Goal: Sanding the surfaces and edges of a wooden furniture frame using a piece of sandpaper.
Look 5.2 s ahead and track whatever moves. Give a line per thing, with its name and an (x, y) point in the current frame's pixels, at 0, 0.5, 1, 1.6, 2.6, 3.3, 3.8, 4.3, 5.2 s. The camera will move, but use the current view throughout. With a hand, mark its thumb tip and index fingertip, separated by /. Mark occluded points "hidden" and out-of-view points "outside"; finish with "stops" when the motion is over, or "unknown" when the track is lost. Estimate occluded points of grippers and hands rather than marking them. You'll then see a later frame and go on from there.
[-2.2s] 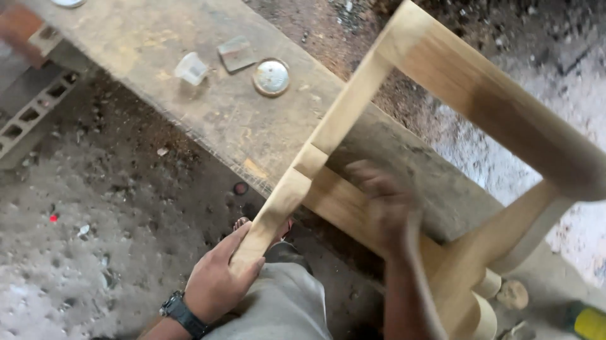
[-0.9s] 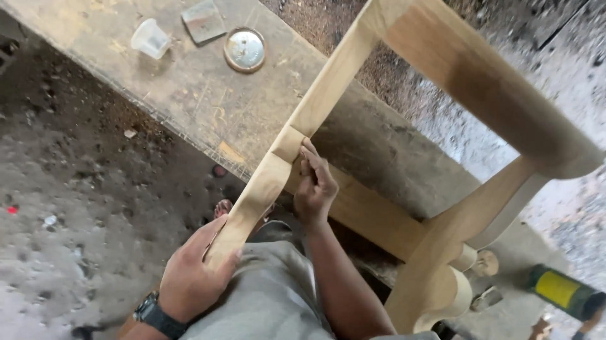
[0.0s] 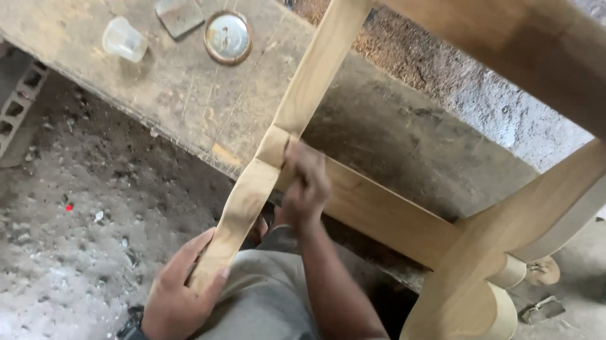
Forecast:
folded reddish-brown sandpaper: (287, 151) (285, 167) (315, 159) (305, 149) (310, 147) (305, 147) (310, 144) (310, 143) (308, 173)
right hand: (295, 164)/(286, 157) (292, 178)/(290, 166) (336, 176)/(324, 165) (299, 144)/(310, 168) (300, 147)/(305, 167) (295, 141)/(313, 169) (301, 139)/(315, 167) (300, 143)/(314, 167) (307, 167)/(313, 176)

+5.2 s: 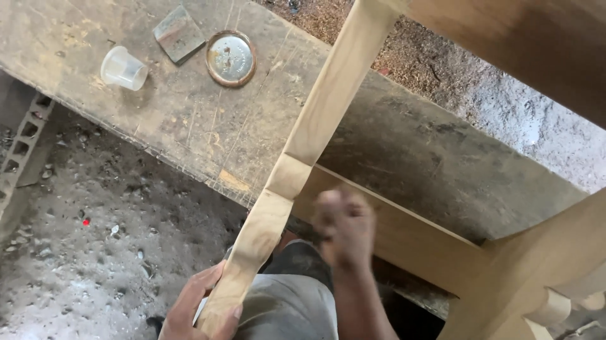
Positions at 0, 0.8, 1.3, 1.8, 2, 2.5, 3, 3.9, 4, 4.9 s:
folded reddish-brown sandpaper: (327, 201) (371, 220) (390, 219) (330, 151) (347, 107) (394, 25) (343, 113) (380, 18) (350, 94) (393, 53)
right hand: (325, 195)/(332, 204) (357, 211)/(355, 211) (373, 213)/(381, 209) (339, 117)/(343, 144) (344, 92)/(359, 127) (371, 33)/(391, 27) (331, 101)/(345, 92) (373, 34)/(388, 35) (346, 79)/(354, 75) (387, 64)/(388, 57)

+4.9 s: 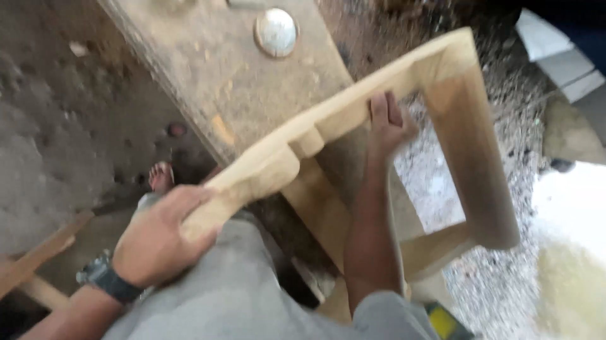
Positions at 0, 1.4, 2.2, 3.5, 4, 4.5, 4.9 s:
folded reddish-brown sandpaper: (386, 108) (371, 102) (392, 67) (381, 87) (405, 62) (418, 67) (343, 101)
left hand: (216, 234)/(212, 200) (207, 247)/(219, 185) (207, 241)/(222, 185) (217, 245)/(229, 186) (212, 241)/(226, 183) stops
right hand: (381, 112)/(382, 108) (353, 95)/(356, 112) (373, 72)/(378, 94) (378, 76)/(381, 102) (400, 60)/(404, 77) (407, 67)/(411, 86) (323, 102)/(328, 123)

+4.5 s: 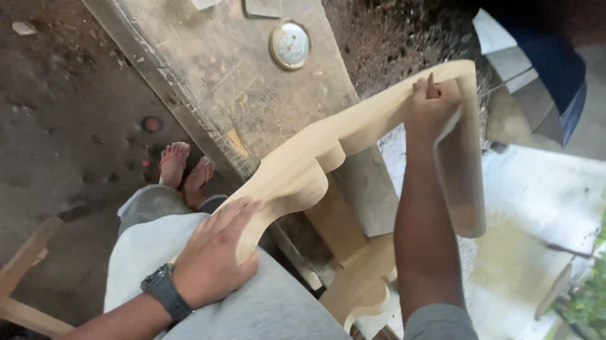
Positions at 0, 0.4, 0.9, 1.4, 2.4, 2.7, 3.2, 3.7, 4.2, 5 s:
folded reddish-brown sandpaper: (431, 88) (372, 124) (334, 143) (327, 145) (338, 148) (347, 144) (340, 169) (283, 204) (258, 225) hidden
left hand: (254, 256)/(261, 203) (255, 258)/(262, 206) (257, 257)/(263, 203) (257, 260)/(263, 205) (256, 259)/(263, 205) (256, 259)/(264, 204) (255, 249)/(265, 195) (253, 251)/(251, 195) (228, 314)/(227, 222) (228, 305)/(220, 226)
right hand: (419, 86)/(424, 106) (351, 122)/(359, 145) (327, 144)/(344, 160) (308, 145)/(326, 159) (323, 143)/(339, 161) (332, 139)/(342, 154) (322, 166)/(339, 191) (282, 191)/(292, 221) (243, 222)/(264, 228) (251, 246)/(230, 229)

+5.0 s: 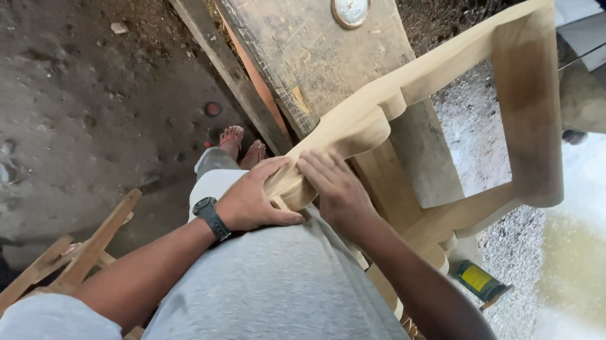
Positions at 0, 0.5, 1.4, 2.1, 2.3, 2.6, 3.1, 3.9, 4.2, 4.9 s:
folded reddish-brown sandpaper: hidden hidden hidden hidden hidden hidden hidden (314, 199) (304, 212) (301, 206)
left hand: (301, 221)/(290, 160) (310, 225)/(297, 154) (302, 225)/(290, 155) (276, 169)/(296, 167) (274, 166)/(292, 166) (278, 165)/(290, 164) (287, 227)/(307, 157) (289, 235)/(310, 157) stops
right hand: (317, 177)/(301, 159) (303, 193)/(276, 178) (311, 196)/(293, 180) (320, 208)/(306, 187) (321, 215)/(313, 191) (318, 207)/(311, 181) (319, 205)/(319, 168) (306, 221)/(320, 194) (303, 227)/(317, 200) (287, 226)/(315, 202)

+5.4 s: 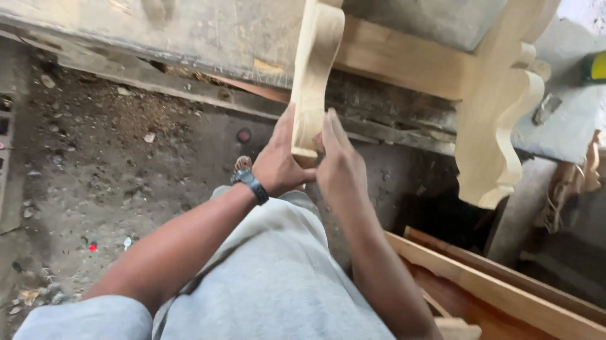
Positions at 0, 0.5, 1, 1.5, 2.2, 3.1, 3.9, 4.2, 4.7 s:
folded reddish-brown sandpaper: (319, 142) (370, 142) (317, 145) (296, 149) (311, 151) (311, 140) (311, 130) (311, 101) (314, 130)
left hand: (324, 169)/(291, 100) (319, 168)/(288, 107) (319, 168)/(288, 108) (318, 162)/(295, 108) (312, 170)/(291, 116) (314, 169)/(287, 112) (318, 159)/(291, 105) (314, 158)/(287, 104) (311, 163)/(284, 106)
right hand: (325, 149)/(326, 120) (369, 141)/(371, 137) (303, 141)/(312, 141) (284, 148)/(309, 148) (294, 150)/(320, 151) (294, 138)/(316, 140) (297, 118)/(317, 132) (302, 101)/(321, 116) (306, 118)/(320, 135)

